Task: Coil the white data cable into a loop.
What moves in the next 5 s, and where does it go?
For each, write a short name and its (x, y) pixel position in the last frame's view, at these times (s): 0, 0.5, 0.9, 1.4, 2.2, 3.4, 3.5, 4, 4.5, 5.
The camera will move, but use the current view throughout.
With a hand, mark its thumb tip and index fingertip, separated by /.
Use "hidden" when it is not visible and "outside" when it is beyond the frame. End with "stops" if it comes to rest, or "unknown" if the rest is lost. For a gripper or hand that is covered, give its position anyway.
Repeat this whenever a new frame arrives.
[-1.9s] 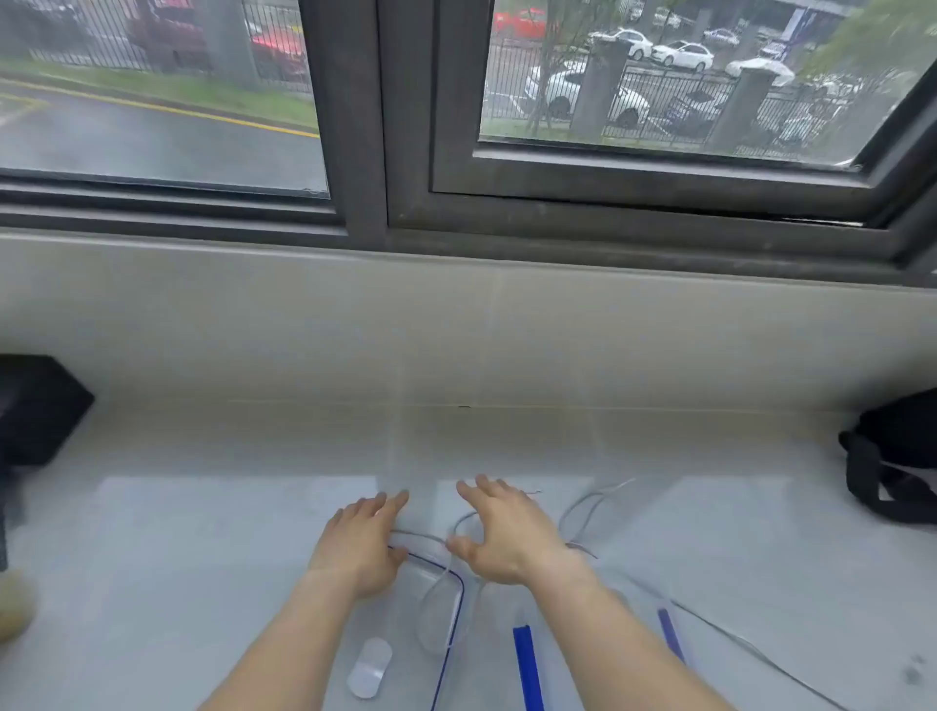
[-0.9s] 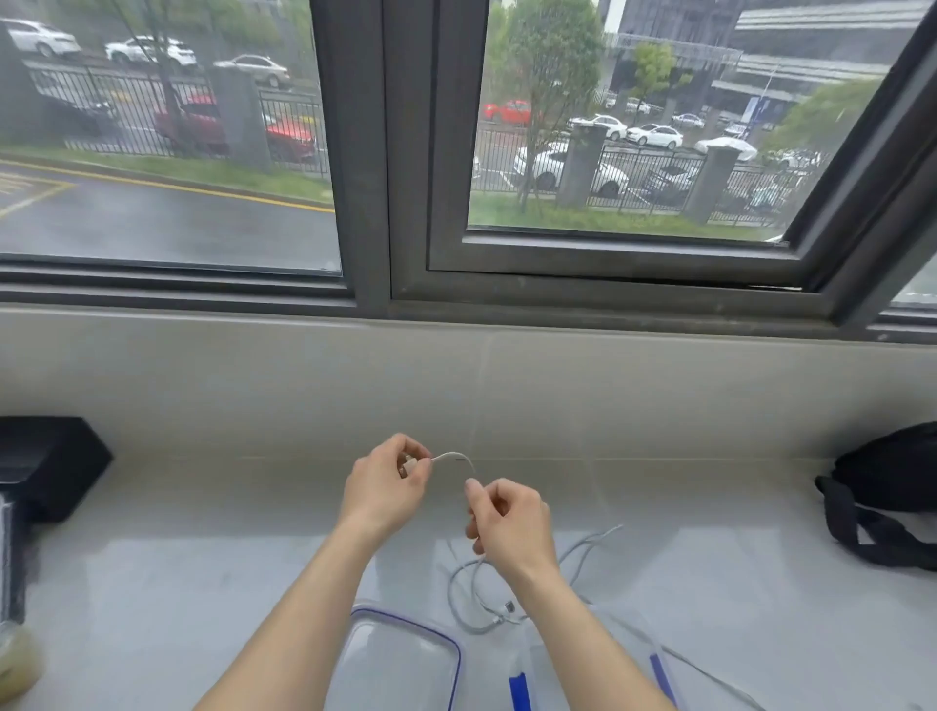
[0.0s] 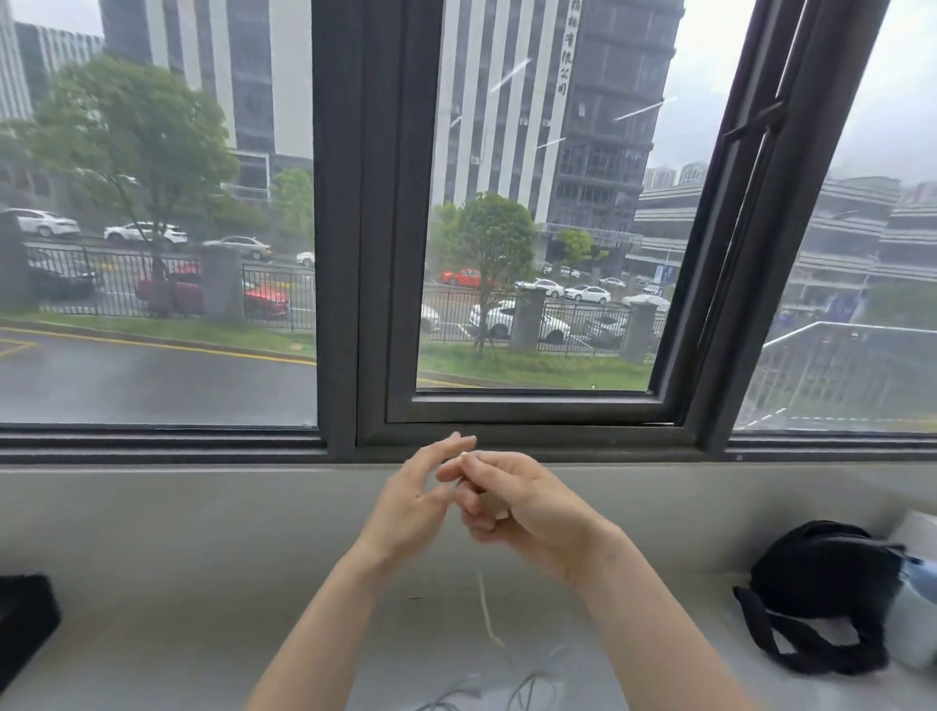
off-white data cable: (480, 542) (522, 466) (518, 473) (532, 447) (541, 484) (527, 470) (525, 477) (528, 434) (532, 451) (528, 478)
left hand: (460, 492)/(483, 450) (528, 474)/(528, 488) (520, 460)/(513, 459) (495, 440)/(516, 453) (514, 428)/(515, 425) (506, 424)/(506, 430) (491, 417)/(501, 424) (491, 440)/(510, 475) (546, 473)/(533, 483) (484, 417)/(496, 427)
right hand: (460, 458)/(441, 480) (529, 396)/(499, 377) (511, 433)/(497, 476) (529, 387)/(501, 427) (518, 436)/(518, 491) (517, 406)/(488, 481) (509, 430)/(497, 490) (529, 383)/(516, 415) (534, 400)/(502, 415) (512, 429)/(506, 484)

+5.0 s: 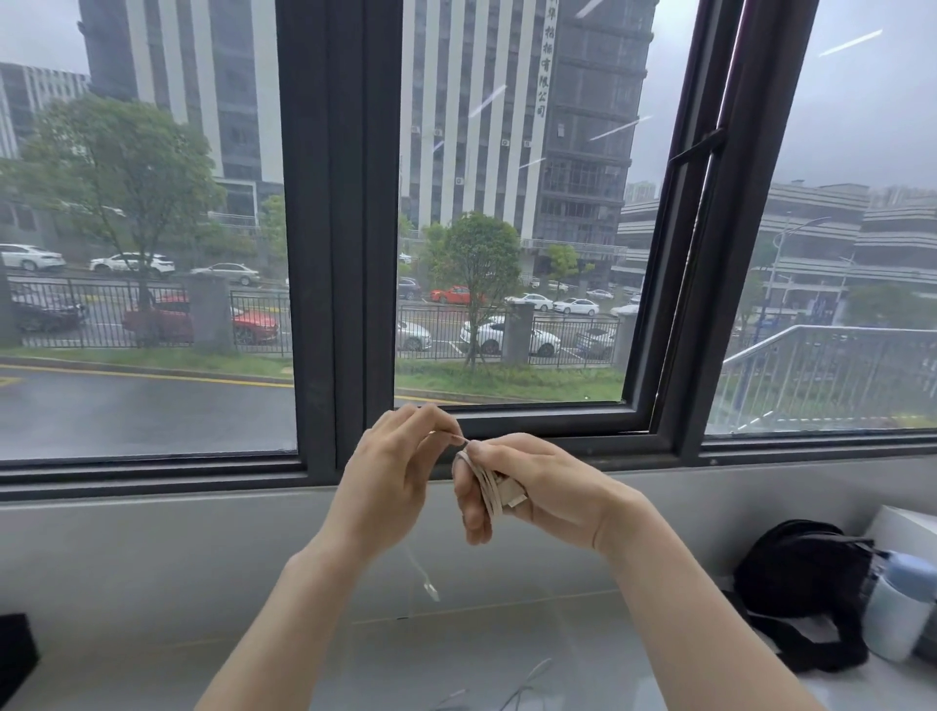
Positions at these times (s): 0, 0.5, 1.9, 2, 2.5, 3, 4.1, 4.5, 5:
off-white data cable: (488, 488) (488, 428) (472, 487) (472, 488) (476, 494) (448, 494) (434, 491) (426, 493) (437, 479)
left hand: (443, 432)/(454, 441) (472, 488)/(485, 476) (433, 460)/(465, 477) (432, 447)/(471, 487) (446, 479)/(451, 486) (425, 464)/(431, 472) (397, 477)/(388, 472) (410, 487)/(400, 477) (429, 485)/(428, 459)
right hand: (466, 442)/(460, 494) (491, 380)/(446, 404) (461, 441)/(464, 485) (465, 437)/(470, 486) (464, 411)/(471, 499) (435, 435)/(446, 494) (437, 464)/(436, 480) (430, 464)/(427, 477) (446, 450)/(447, 472)

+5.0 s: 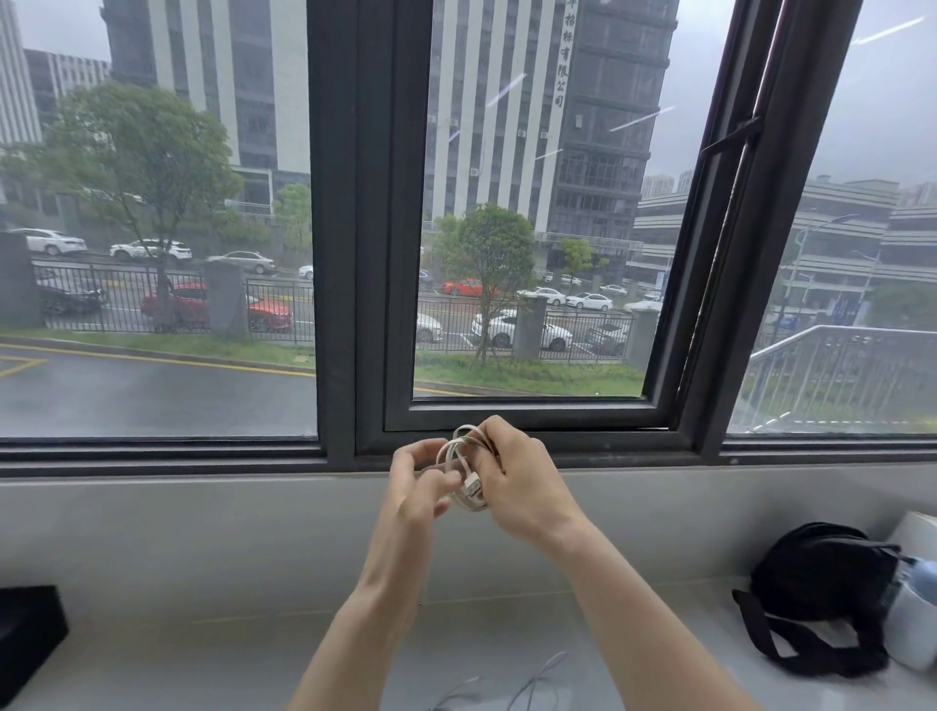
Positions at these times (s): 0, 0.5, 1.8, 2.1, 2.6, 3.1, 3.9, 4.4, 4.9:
off-white data cable: (464, 469) (476, 476) (490, 491) (497, 539) (539, 644) (574, 689) outside outside outside
left hand: (458, 475)/(456, 448) (458, 488)/(482, 489) (464, 548)/(458, 483) (484, 539)/(473, 507) (534, 626)/(520, 614) (556, 663)/(547, 647) outside outside outside
right hand: (473, 441)/(474, 462) (488, 450)/(480, 468) (495, 468)/(487, 476) (495, 514)/(485, 511) (540, 623)/(526, 620) (582, 674)/(568, 668) outside outside outside

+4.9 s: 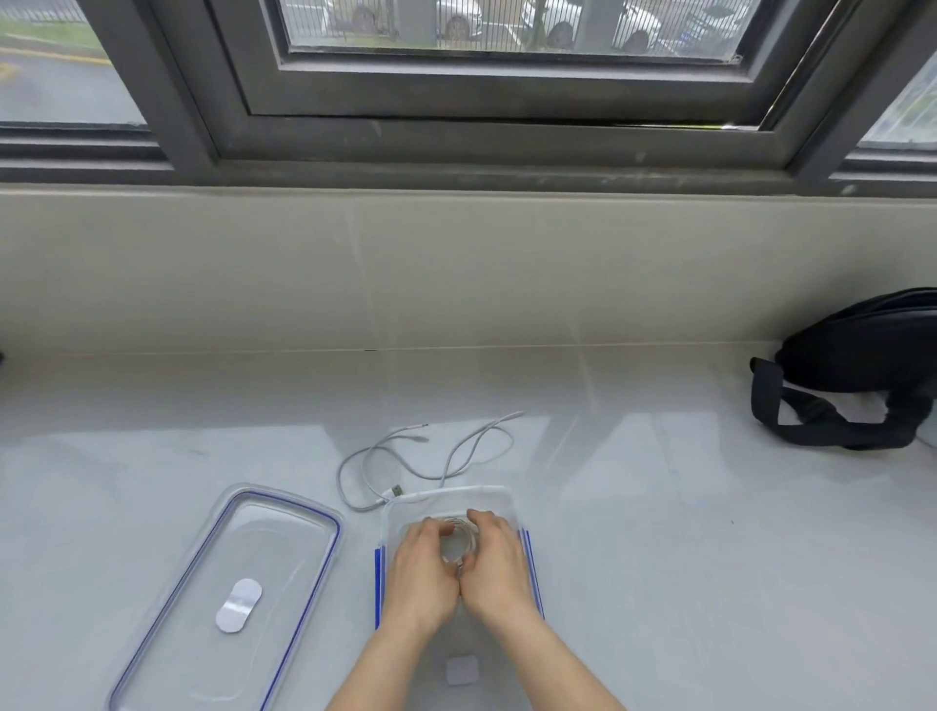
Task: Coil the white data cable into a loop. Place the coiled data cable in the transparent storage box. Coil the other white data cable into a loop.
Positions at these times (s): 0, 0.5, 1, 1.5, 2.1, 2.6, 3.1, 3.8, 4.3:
white data cable: (417, 465) (417, 465) (417, 465) (393, 446) (389, 424) (387, 294) (425, 49) (367, 75) outside
left hand: (449, 561)/(453, 526) (420, 474)/(432, 456) (369, 477)/(386, 455) (348, 493)/(367, 478) (365, 366)/(384, 357) outside unknown
right hand: (477, 555)/(471, 509) (489, 471)/(474, 459) (434, 450)/(419, 436) (411, 458)/(406, 449) (426, 400)/(426, 351) (376, 272)/(368, 271) (513, 272)/(516, 331) unknown

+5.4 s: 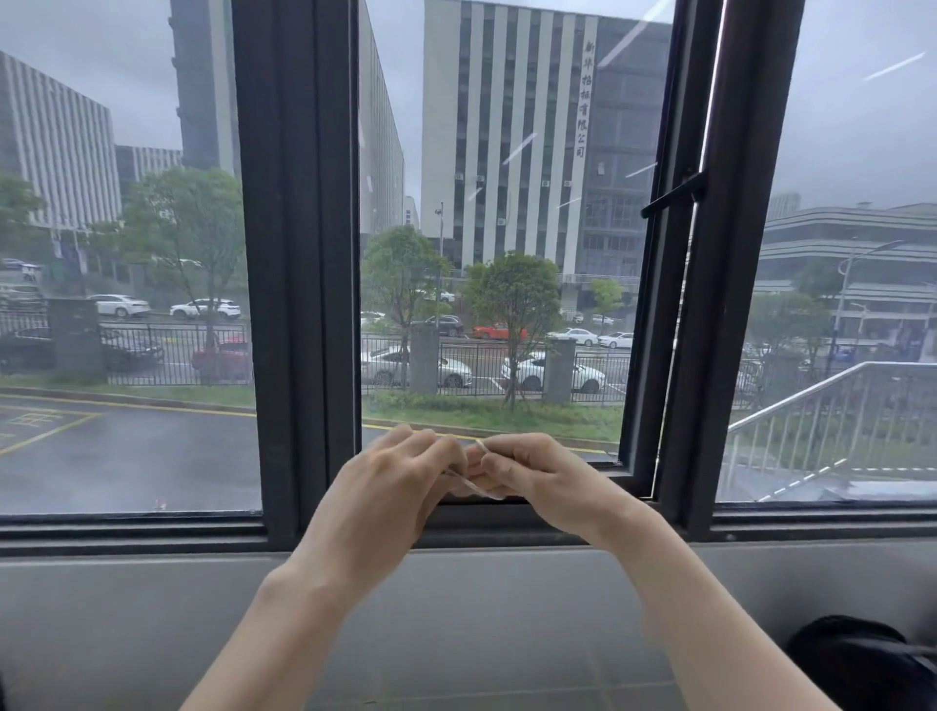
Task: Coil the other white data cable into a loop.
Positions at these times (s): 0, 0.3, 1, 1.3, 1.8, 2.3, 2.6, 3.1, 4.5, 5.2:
white data cable: (471, 478) (480, 489) (455, 484) (464, 450) (485, 466) (480, 501) (466, 504) (452, 468) (458, 507) (447, 502)
left hand: (463, 476)/(459, 476) (453, 445)/(456, 448) (450, 465)/(466, 460) (447, 476)/(470, 480) (476, 518)/(488, 511) (425, 484)/(453, 479) (433, 453)/(448, 458) (448, 489)/(476, 515) (436, 459)/(458, 463) (453, 501)/(453, 477)
right hand: (483, 457)/(457, 470) (472, 469)/(453, 503) (457, 438)/(410, 454) (473, 406)/(433, 403) (486, 418)/(464, 406) (477, 475)/(459, 508) (463, 480)/(436, 511) (450, 437)/(409, 461) (450, 473)/(416, 515) (436, 456)/(408, 491)

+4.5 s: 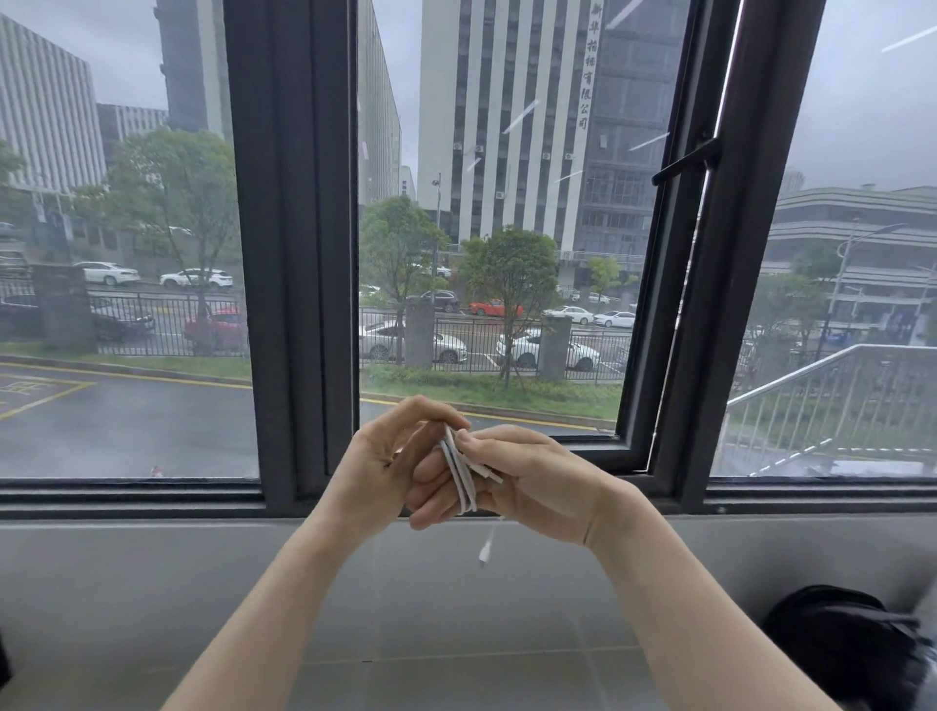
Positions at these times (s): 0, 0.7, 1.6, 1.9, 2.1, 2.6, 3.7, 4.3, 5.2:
white data cable: (461, 474) (450, 469) (484, 501) (475, 494) (472, 493) (471, 452) (511, 495) (481, 490) (464, 451)
left hand: (439, 426)/(461, 430) (456, 469)/(455, 445) (460, 489)/(467, 475) (449, 457)/(461, 451) (435, 458)/(458, 442) (456, 480)/(461, 459) (522, 506)/(513, 509) (498, 446)/(490, 456) (479, 431)/(484, 441)
right hand: (454, 439)/(419, 481) (440, 422)/(411, 456) (461, 452)/(445, 506) (481, 427)/(442, 502) (473, 435)/(435, 506) (468, 410)/(429, 444) (478, 443)/(449, 484) (503, 404)/(431, 451) (507, 410)/(439, 455)

